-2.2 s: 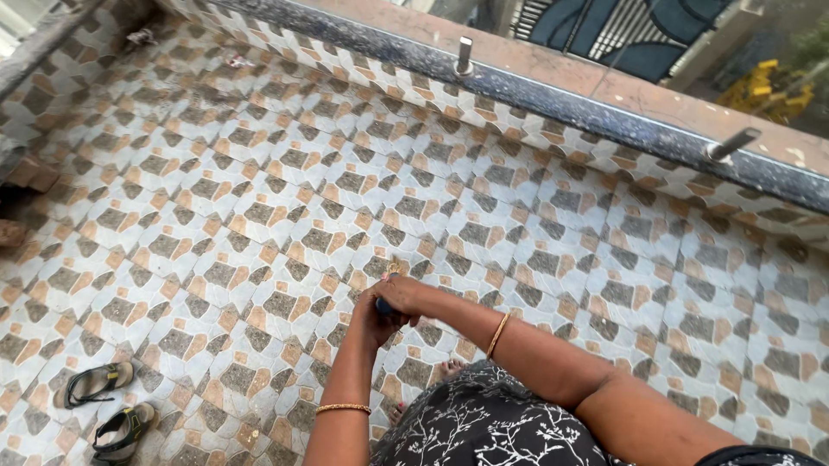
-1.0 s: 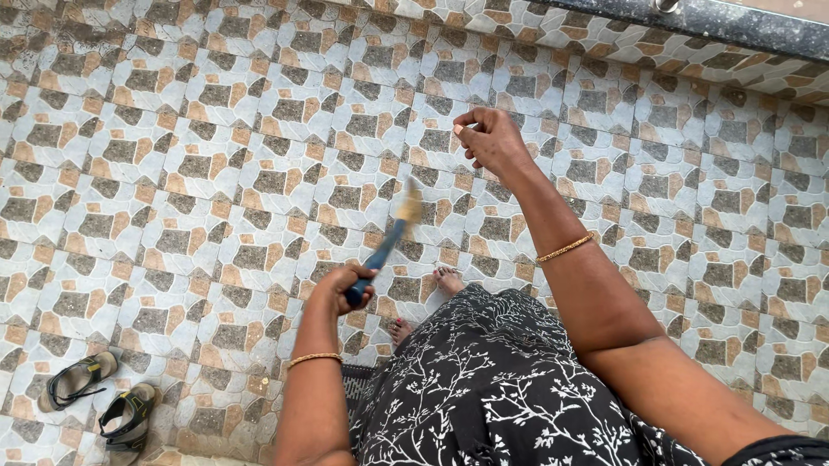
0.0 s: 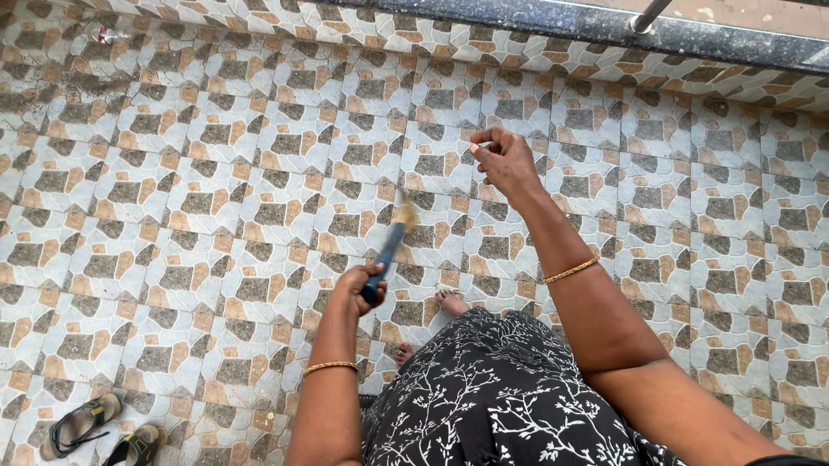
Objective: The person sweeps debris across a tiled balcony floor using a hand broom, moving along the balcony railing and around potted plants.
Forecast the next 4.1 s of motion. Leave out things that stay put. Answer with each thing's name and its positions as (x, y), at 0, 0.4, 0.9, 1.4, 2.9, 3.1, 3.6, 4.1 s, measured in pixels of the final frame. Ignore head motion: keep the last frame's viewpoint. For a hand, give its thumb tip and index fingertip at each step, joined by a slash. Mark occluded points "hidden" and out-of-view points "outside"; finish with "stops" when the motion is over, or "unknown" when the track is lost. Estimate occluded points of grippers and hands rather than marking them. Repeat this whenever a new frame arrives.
straw hand broom with blue handle: (395, 237) (375, 241) (393, 211) (361, 240) (407, 247) (426, 278) (286, 238) (426, 239)
left hand: (379, 265)/(378, 276) (372, 264)/(371, 270) (397, 253)/(395, 261) (355, 266)/(357, 273) (375, 284)/(373, 294) (374, 301)/(374, 311) (321, 280)/(320, 286) (397, 258)/(398, 267)
right hand: (473, 150)/(473, 146) (502, 146)/(502, 143) (473, 153)/(473, 148) (486, 151)/(485, 150) (457, 165)/(455, 162) (453, 164)/(453, 162) (447, 168)/(446, 165) (488, 155)/(487, 152)

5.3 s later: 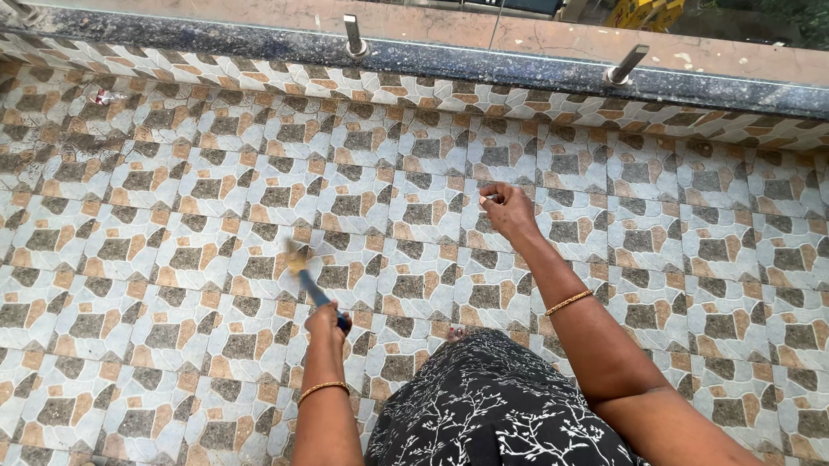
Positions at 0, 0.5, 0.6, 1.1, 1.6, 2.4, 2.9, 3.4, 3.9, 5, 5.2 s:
straw hand broom with blue handle: (307, 280) (435, 238) (456, 248) (310, 270) (446, 224) (301, 283) (471, 265) (316, 253) (462, 226) (373, 231) (343, 210)
left hand: (335, 300)/(336, 308) (410, 284)/(409, 294) (422, 287)/(420, 298) (342, 300)/(341, 306) (425, 273)/(426, 280) (349, 302)/(347, 311) (435, 290)/(432, 301) (361, 282)/(362, 292) (406, 263)/(411, 269) (335, 220)/(337, 223) (333, 218)/(335, 219)
right hand: (481, 202)/(481, 197) (465, 196)/(465, 193) (468, 196)/(468, 192) (488, 198)/(489, 193) (481, 202)/(481, 197) (493, 204)/(494, 201) (516, 201)/(515, 198) (488, 216)/(488, 212) (430, 244)/(435, 249) (400, 266)/(405, 268) (398, 244)/(400, 246)

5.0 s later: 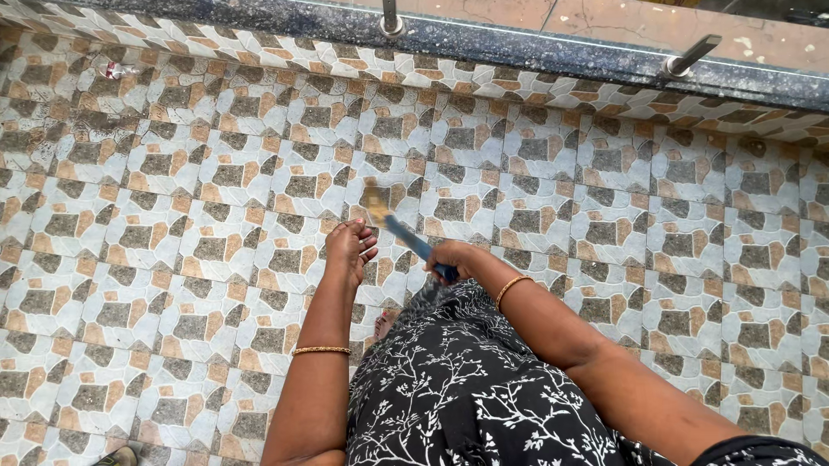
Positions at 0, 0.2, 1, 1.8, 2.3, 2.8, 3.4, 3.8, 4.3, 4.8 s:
straw hand broom with blue handle: (398, 229) (369, 209) (422, 216) (521, 188) (369, 167) (512, 188) (391, 150) (499, 177) (399, 147) (493, 176)
left hand: (362, 221)/(363, 223) (360, 219)/(362, 219) (355, 203)/(357, 205) (351, 194)/(355, 196) (347, 190)/(349, 194) (329, 201)/(333, 204) (303, 193)/(308, 192) (293, 203)/(297, 205) (314, 182)/(317, 185) (295, 209)/(301, 208)
right hand: (426, 265)/(431, 267) (426, 244)/(427, 246) (444, 249)/(450, 250) (497, 211)/(506, 214) (426, 205)/(427, 206) (486, 207)/(488, 211) (424, 188)/(427, 192) (467, 195)/(470, 203) (444, 188)/(448, 190) (468, 205)/(475, 208)

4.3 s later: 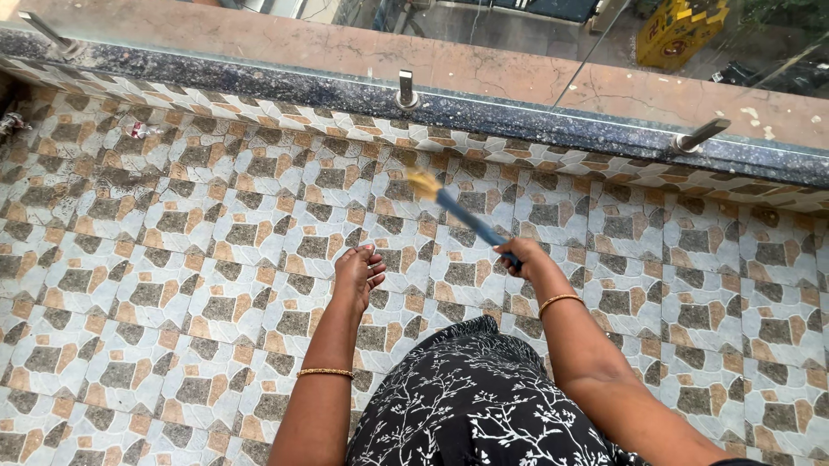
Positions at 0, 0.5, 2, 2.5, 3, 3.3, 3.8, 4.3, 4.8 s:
straw hand broom with blue handle: (451, 205) (546, 236) (349, 311) (437, 294) (307, 335) (414, 296) (279, 387) (455, 277) (308, 368)
left hand: (370, 249)/(372, 250) (349, 275)/(354, 273) (314, 359)/(316, 355) (337, 366)/(339, 366) (304, 364)/(312, 369) (283, 384)/(291, 387) (288, 377)/(292, 381) (283, 381)/(288, 385) (301, 370)/(305, 374)
right hand: (496, 249)/(501, 251) (518, 265)/(525, 267) (424, 336)/(423, 323) (445, 332)/(459, 329) (385, 344)/(387, 339) (418, 325)/(429, 316) (374, 367)/(381, 367) (449, 301)/(456, 305) (390, 356)/(394, 355)

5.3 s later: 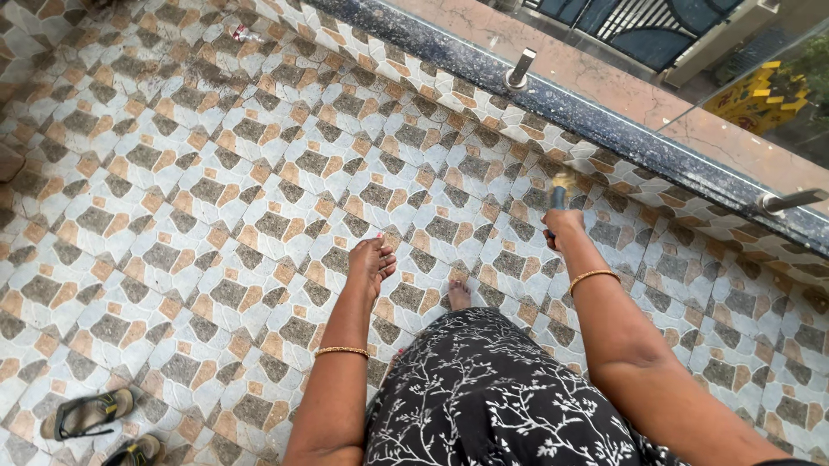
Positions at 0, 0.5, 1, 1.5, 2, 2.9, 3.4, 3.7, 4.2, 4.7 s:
straw hand broom with blue handle: (558, 198) (390, 220) (485, 171) (348, 223) (477, 188) (498, 211) (376, 299) (403, 251) (398, 314) (409, 273)
left hand: (381, 236)/(382, 240) (351, 226)/(351, 230) (313, 248)/(315, 254) (314, 280)/(316, 284) (340, 316)/(343, 319) (383, 340)/(385, 342) (375, 358)/(377, 359) (372, 361)/(374, 362) (370, 369)/(373, 370) (363, 375)/(366, 377)
right hand: (540, 218)/(545, 224) (459, 230)/(467, 235) (484, 191)/(487, 196) (420, 229)/(421, 223) (482, 210)/(490, 216) (502, 230)/(508, 237) (422, 292)/(431, 292) (447, 273)/(456, 274) (418, 315)/(427, 317) (425, 293)/(432, 294)

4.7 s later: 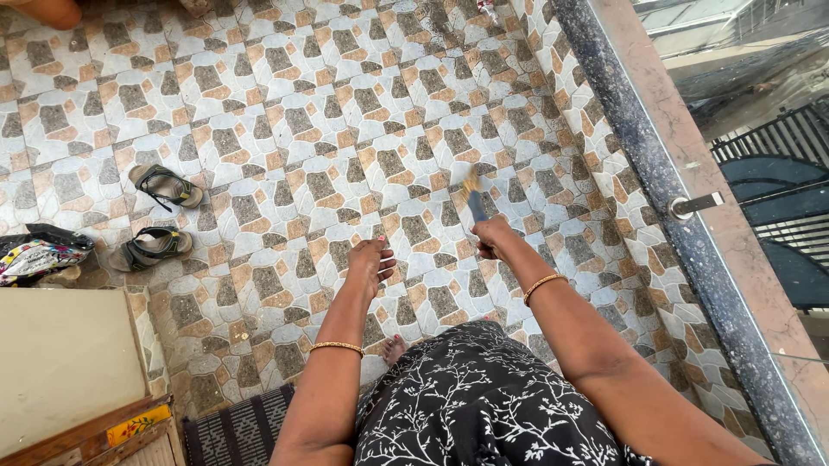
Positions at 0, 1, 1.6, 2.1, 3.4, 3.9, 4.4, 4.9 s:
straw hand broom with blue handle: (474, 203) (451, 237) (278, 218) (265, 358) (320, 188) (264, 360) (234, 238) (234, 322)
left hand: (383, 238)/(383, 244) (363, 254)/(363, 259) (290, 275)/(294, 280) (234, 301)/(239, 307) (261, 282)/(264, 288) (224, 311)/(229, 314) (205, 322)/(209, 326) (195, 301)/(201, 303)
right hand: (473, 229)/(477, 234) (441, 257)/(440, 262) (367, 270)/(367, 263) (309, 312)/(321, 308) (359, 213)/(368, 206) (294, 305)/(304, 304) (271, 271)/(283, 263) (250, 305)/(261, 303)

